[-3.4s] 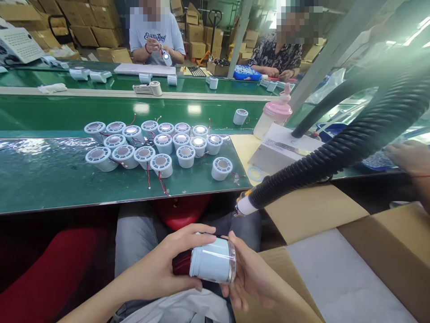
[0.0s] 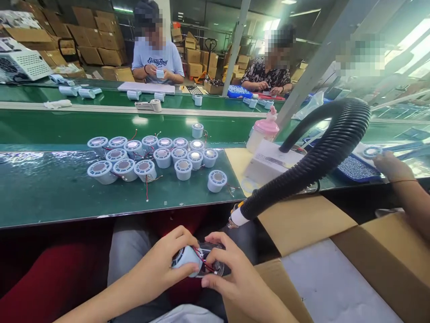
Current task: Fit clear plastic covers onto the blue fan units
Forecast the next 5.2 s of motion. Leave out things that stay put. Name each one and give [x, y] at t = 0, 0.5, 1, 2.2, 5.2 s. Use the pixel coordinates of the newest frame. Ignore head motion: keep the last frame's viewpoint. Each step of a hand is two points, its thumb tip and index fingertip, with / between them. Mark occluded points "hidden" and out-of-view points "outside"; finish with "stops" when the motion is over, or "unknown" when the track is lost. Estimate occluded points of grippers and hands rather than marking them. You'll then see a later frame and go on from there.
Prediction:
blue fan unit: [187, 260] [199, 263] [200, 268] [206, 277] [189, 128]
clear plastic cover: [212, 261] [209, 263] [211, 269] [218, 278] [189, 130]
blue fan unit: [146, 170] [146, 170] [146, 170] [146, 170] [173, 251]
left hand: [197, 266]/[200, 253] [201, 290]/[207, 243] [202, 301]/[209, 241] [197, 309]/[211, 253] [181, 223]/[184, 238]
right hand: [206, 278]/[207, 275] [216, 251]/[223, 265] [213, 293]/[213, 258] [222, 243]/[215, 269] [218, 297]/[205, 251]

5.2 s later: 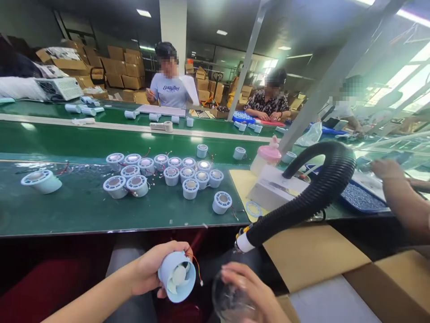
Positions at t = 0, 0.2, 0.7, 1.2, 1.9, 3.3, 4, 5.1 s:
blue fan unit: [177, 275] [179, 306] [182, 275] [185, 275] [200, 291] [203, 303] [205, 307] [230, 290]
clear plastic cover: [232, 294] [211, 276] [209, 276] [209, 287] [210, 292] [215, 304] [217, 309] [242, 295]
left hand: [188, 244]/[189, 261] [196, 273]/[196, 288] [189, 273]/[195, 277] [191, 280]/[198, 277] outside/[207, 269] outside/[206, 270] outside/[213, 278] outside/[227, 268]
right hand: outside/[210, 278] [206, 300]/[194, 265] [204, 295]/[196, 270] [199, 308]/[197, 301] [217, 289]/[222, 295] outside/[216, 286] [226, 285]/[219, 298] [235, 269]/[212, 297]

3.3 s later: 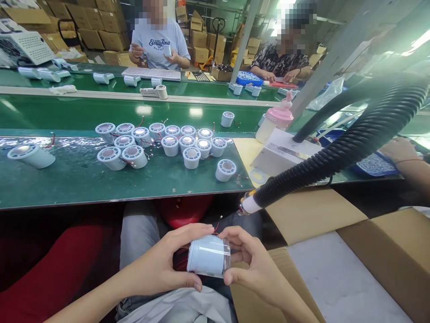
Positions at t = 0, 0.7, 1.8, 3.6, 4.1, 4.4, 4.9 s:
blue fan unit: [206, 257] [208, 259] [239, 244] [214, 108] [223, 109] stops
clear plastic cover: [218, 257] [221, 261] [248, 248] [215, 111] [223, 111] stops
blue fan unit: [191, 157] [191, 157] [191, 157] [191, 157] [185, 158] [185, 164] [185, 261]
left hand: [203, 290]/[209, 230] [202, 294]/[215, 235] [217, 270]/[228, 227] [218, 113]/[215, 110] [196, 156]/[186, 150] [192, 163]/[188, 159] [199, 240]/[200, 247]
right hand: [218, 282]/[218, 242] [228, 241]/[221, 250] [236, 227]/[214, 250] unknown

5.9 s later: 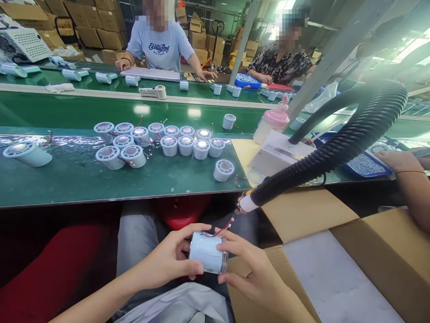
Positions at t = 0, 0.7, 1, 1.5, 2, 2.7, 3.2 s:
blue fan unit: [206, 253] [208, 258] [209, 259] [211, 262] [213, 260] [227, 217] [216, 254]
clear plastic cover: [217, 255] [222, 259] [223, 260] [225, 263] [227, 261] [238, 224] [230, 258]
left hand: [206, 271]/[210, 229] [204, 292]/[212, 231] [203, 292]/[212, 233] [203, 294]/[215, 236] [204, 290]/[216, 235] [228, 227]/[233, 201] [211, 271]/[220, 231]
right hand: [220, 275]/[215, 249] [226, 278]/[221, 243] [230, 264]/[221, 242] [232, 239]/[220, 254] [231, 232]/[208, 266] [241, 213]/[225, 222] [232, 230]/[210, 269]

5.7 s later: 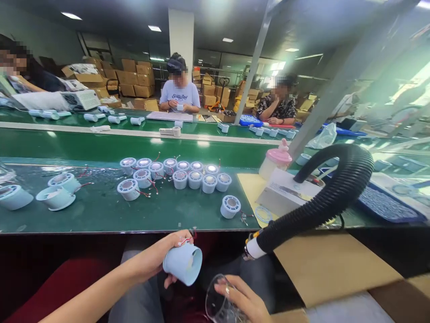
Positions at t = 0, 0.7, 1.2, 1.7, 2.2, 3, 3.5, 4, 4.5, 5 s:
blue fan unit: [183, 263] [206, 312] [216, 290] [221, 290] [228, 295] [231, 293] [257, 266] [263, 279] [266, 295] [261, 299]
clear plastic cover: [224, 301] [223, 290] [226, 299] [228, 302] [234, 308] [236, 309] [252, 279] [250, 303] outside outside
left hand: [188, 236]/[189, 250] [209, 312]/[217, 311] outside/[223, 279] [218, 318]/[219, 267] outside/[231, 276] outside/[227, 273] [241, 271]/[244, 242] [225, 320]/[232, 261] outside/[238, 305] outside/[231, 273]
right hand: outside/[211, 292] [226, 314]/[216, 302] [229, 283]/[229, 304] outside/[222, 294] outside/[233, 290] [245, 314]/[236, 288] [257, 279]/[251, 264] [266, 319]/[250, 282] outside/[257, 296] outside/[252, 296]

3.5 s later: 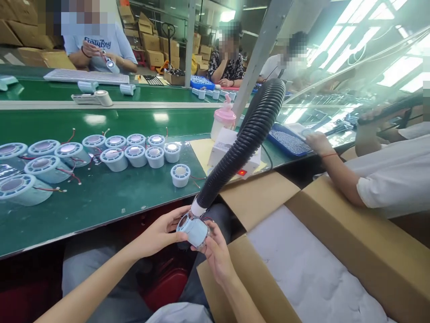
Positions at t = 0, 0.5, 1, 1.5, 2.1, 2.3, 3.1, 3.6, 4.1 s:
blue fan unit: [193, 231] [177, 261] [176, 279] [177, 280] [180, 283] [180, 282] [180, 280] [181, 283] [183, 284]
clear plastic cover: [202, 237] [192, 264] [198, 280] [193, 280] [195, 285] [195, 282] stops
left hand: [190, 236]/[196, 208] [166, 292]/[177, 233] [161, 313]/[174, 275] outside/[170, 248] outside/[180, 260] [166, 318]/[180, 255] [167, 308]/[174, 248] [166, 321]/[181, 248] [165, 313]/[169, 240]
right hand: [206, 235]/[204, 224] [203, 270]/[195, 243] [212, 286]/[199, 253] [205, 282]/[195, 255] [201, 249]/[193, 278] [197, 244]/[184, 294] outside/[193, 249] [185, 319]/[184, 268] outside/[188, 242]

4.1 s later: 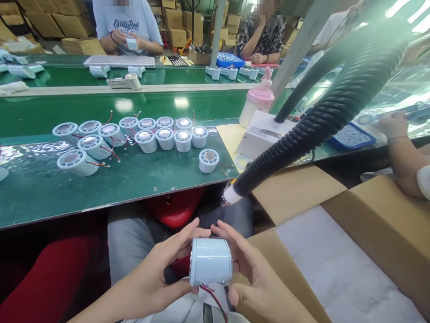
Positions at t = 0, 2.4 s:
blue fan unit: [210, 261] [188, 110]
clear plastic cover: [219, 261] [188, 112]
left hand: [196, 283]/[199, 220] [142, 143]/[134, 140]

